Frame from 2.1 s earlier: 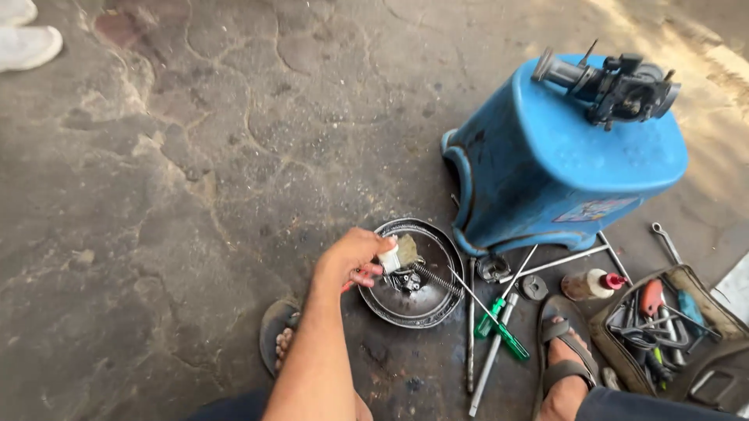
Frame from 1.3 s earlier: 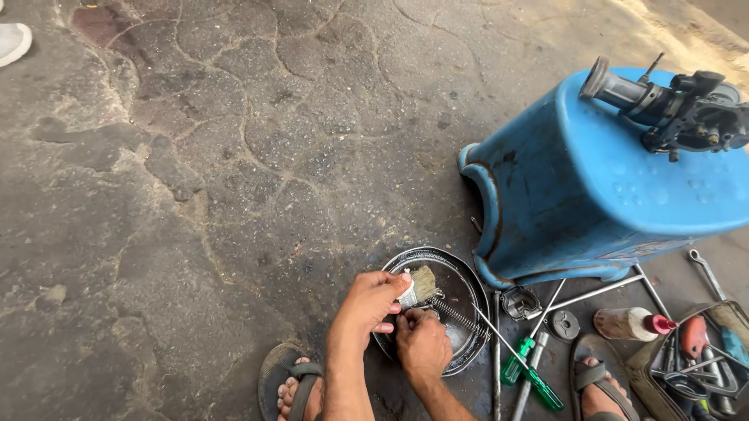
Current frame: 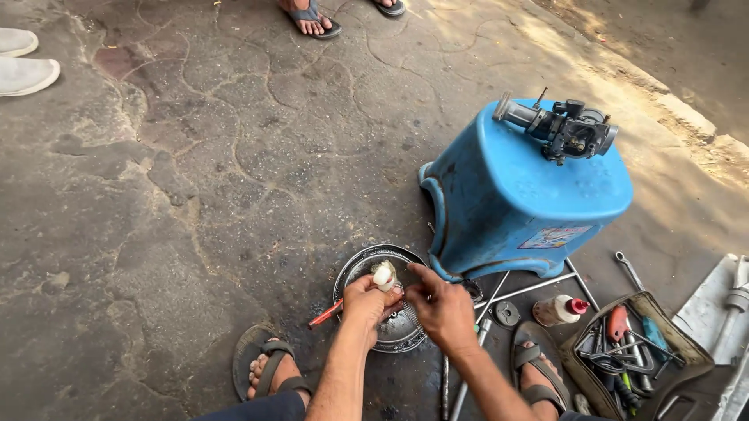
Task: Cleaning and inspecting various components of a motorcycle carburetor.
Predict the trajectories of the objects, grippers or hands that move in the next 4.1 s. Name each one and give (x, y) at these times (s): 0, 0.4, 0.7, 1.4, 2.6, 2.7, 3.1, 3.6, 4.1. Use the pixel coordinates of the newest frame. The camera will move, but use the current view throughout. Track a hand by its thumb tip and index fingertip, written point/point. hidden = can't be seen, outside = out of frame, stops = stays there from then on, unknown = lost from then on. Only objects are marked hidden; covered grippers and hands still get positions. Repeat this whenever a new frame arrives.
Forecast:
white plastic carburetor float: (384, 275) (378, 267) (367, 268) (372, 260) (383, 261) (388, 260) (394, 265) (386, 253) (390, 248)
squeeze bottle with red cap: (558, 310) (570, 302) (536, 306) (445, 261) (443, 260) (456, 246) (452, 237) (442, 247) (453, 243)
left hand: (400, 290)/(395, 278) (391, 284)/(388, 272) (382, 281)/(381, 271) (387, 275)/(383, 262) (395, 273)/(391, 264) (398, 277)/(395, 264) (402, 282)/(401, 267) (399, 268)/(396, 260) (403, 266)/(398, 254)
right hand: (418, 290)/(419, 266) (533, 307)/(531, 294) (529, 305)/(543, 300) (435, 263)/(460, 237) (442, 258)/(466, 237) (449, 248)/(475, 227) (444, 239)/(470, 215) (439, 250)/(461, 223) (457, 238)/(474, 217)

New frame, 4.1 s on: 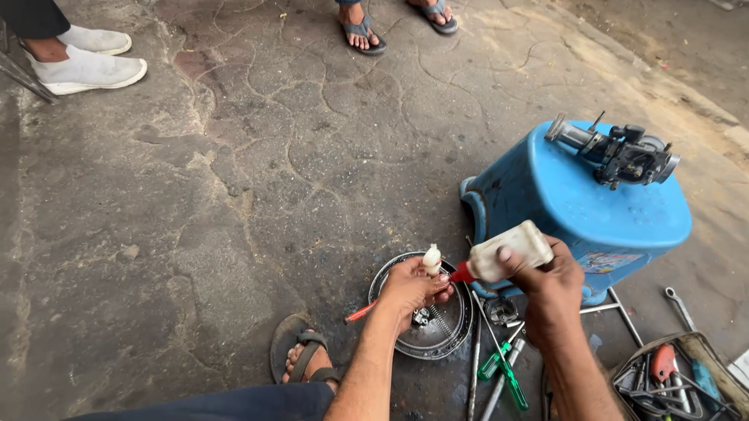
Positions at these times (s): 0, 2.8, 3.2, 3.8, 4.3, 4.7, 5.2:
white plastic carburetor float: (432, 260) (436, 288) (412, 281) (409, 275) (412, 285) (423, 290) (421, 295)
squeeze bottle with red cap: (506, 255) (601, 345) stops
tiny float needle valve: hidden hidden hidden (426, 299) (443, 306) (443, 285) (438, 289)
left hand: (444, 278)/(439, 266) (444, 306)/(436, 284) (433, 292)/(429, 285) (424, 286)/(420, 281) (402, 271)/(414, 285) (412, 276)/(422, 293) (413, 282)/(426, 290)

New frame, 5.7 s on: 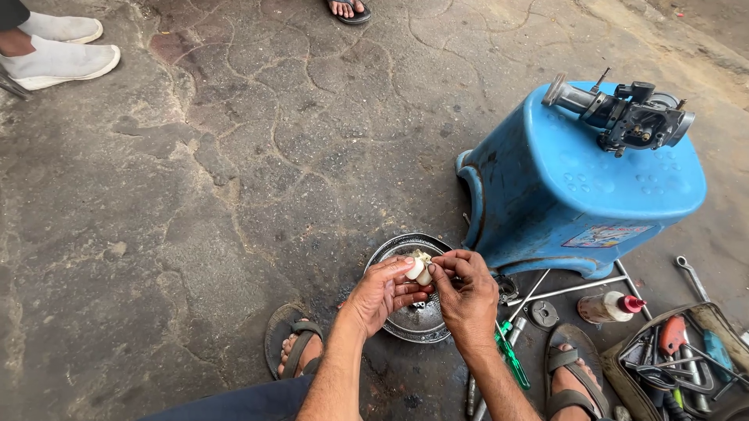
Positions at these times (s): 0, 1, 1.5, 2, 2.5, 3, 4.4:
squeeze bottle with red cap: (607, 308) (607, 308) (607, 308) (620, 297) (609, 279) (501, 251) (493, 254)
left hand: (409, 258)/(422, 262) (419, 266)/(422, 267) (431, 277)/(425, 278) (424, 287)/(415, 276) (420, 280)/(415, 271) (423, 281)/(414, 265) (433, 269)/(425, 267)
right hand: (432, 266)/(435, 262) (433, 271)/(440, 273) (434, 283)/(443, 282) (585, 310)/(574, 293) (620, 277)/(605, 269) (480, 256)/(502, 236) (477, 259)/(497, 236)

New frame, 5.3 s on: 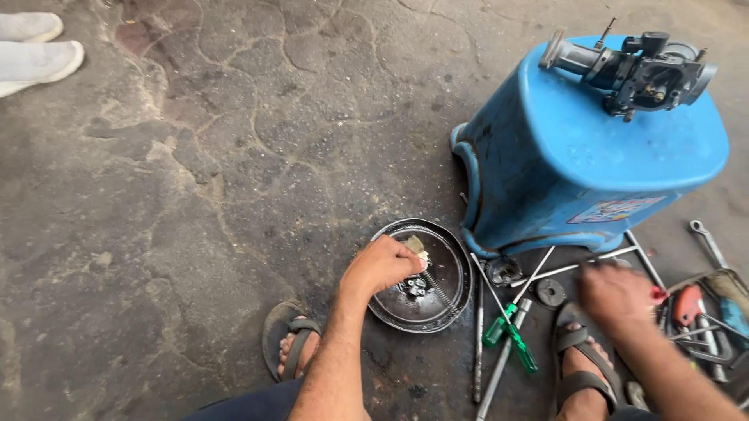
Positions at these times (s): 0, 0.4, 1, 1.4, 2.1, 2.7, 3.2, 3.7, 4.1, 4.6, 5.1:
white plastic carburetor float: (421, 261) (414, 259) (409, 262) (409, 259) (405, 260) (408, 263) (420, 271) (423, 270) (423, 264) stops
squeeze bottle with red cap: (644, 292) (629, 299) stops
metal carburetor body: (638, 75) (638, 75) (638, 75) (638, 75) (638, 75) (638, 75) (638, 75) (638, 75) (649, 74) (650, 81) (652, 91)
left hand: (422, 265)/(418, 261) (416, 265)/(412, 259) (409, 266)/(409, 261) (408, 266)/(408, 261) (407, 266)/(402, 261) (410, 272)/(405, 267) (420, 276)/(416, 273) (423, 276)/(417, 272) (426, 272)/(419, 266) stops
right hand: (577, 284)/(582, 275) (405, 295)/(410, 292) (407, 289)/(413, 280) (410, 290)/(419, 283) (438, 272)/(446, 268) (444, 270)/(444, 263) (597, 208)/(597, 197) (663, 129)/(690, 81) (658, 122)/(659, 119) unknown

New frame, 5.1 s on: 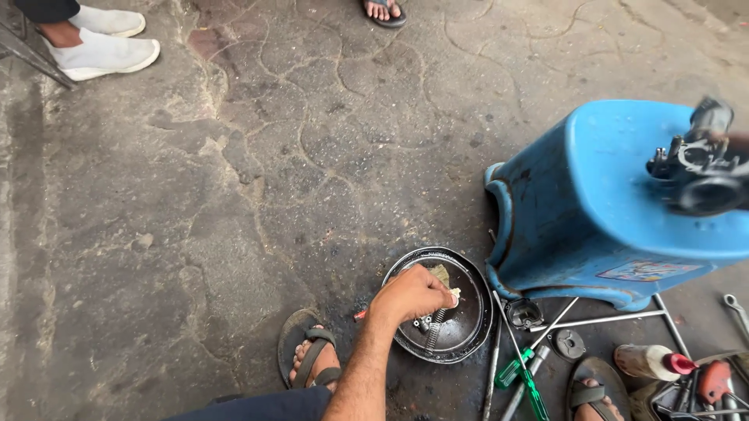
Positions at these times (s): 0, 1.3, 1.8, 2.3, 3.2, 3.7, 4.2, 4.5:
white plastic carburetor float: (453, 297) (450, 300) (454, 295) (455, 292) (444, 275) (428, 297) (412, 291) (413, 298)
metal carburetor body: (705, 166) hidden (727, 172) (619, 224) (447, 307) (409, 326) (403, 323) (411, 323)
left hand: (453, 305)/(446, 298) (449, 308)/(446, 300) (456, 304)/(452, 298) (452, 298)/(449, 291) (443, 294)/(436, 269) (434, 315)/(426, 290) (413, 313)/(422, 257) (416, 324)/(422, 267)

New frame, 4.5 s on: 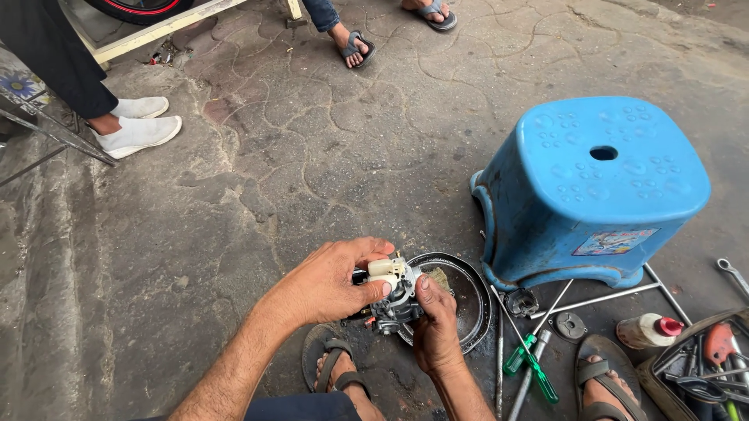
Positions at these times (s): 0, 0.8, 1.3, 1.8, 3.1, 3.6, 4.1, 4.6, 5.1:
white plastic carburetor float: (385, 274) (387, 275) (385, 277) (384, 281) (380, 287) (382, 290) (398, 271) (391, 262) (399, 270)
metal carburetor body: (393, 299) (395, 301) (395, 301) (392, 304) (394, 301) (395, 302) (408, 283) (398, 276) (405, 281)
left hand: (388, 291)/(392, 250) (391, 294)/(393, 257) (390, 296)/(393, 264) (385, 298)/(393, 268) (380, 307)/(385, 275) (384, 311)/(381, 276) (419, 329)/(396, 245) (416, 306)/(392, 236) (419, 317)/(397, 246)
right hand: (424, 277)/(399, 279) (421, 277)/(397, 281) (421, 275)/(396, 281) (420, 277)/(396, 280) (416, 280)/(391, 276) (416, 281)/(391, 276) (453, 251)/(419, 254) (456, 268)/(458, 256) (432, 269)/(437, 258)

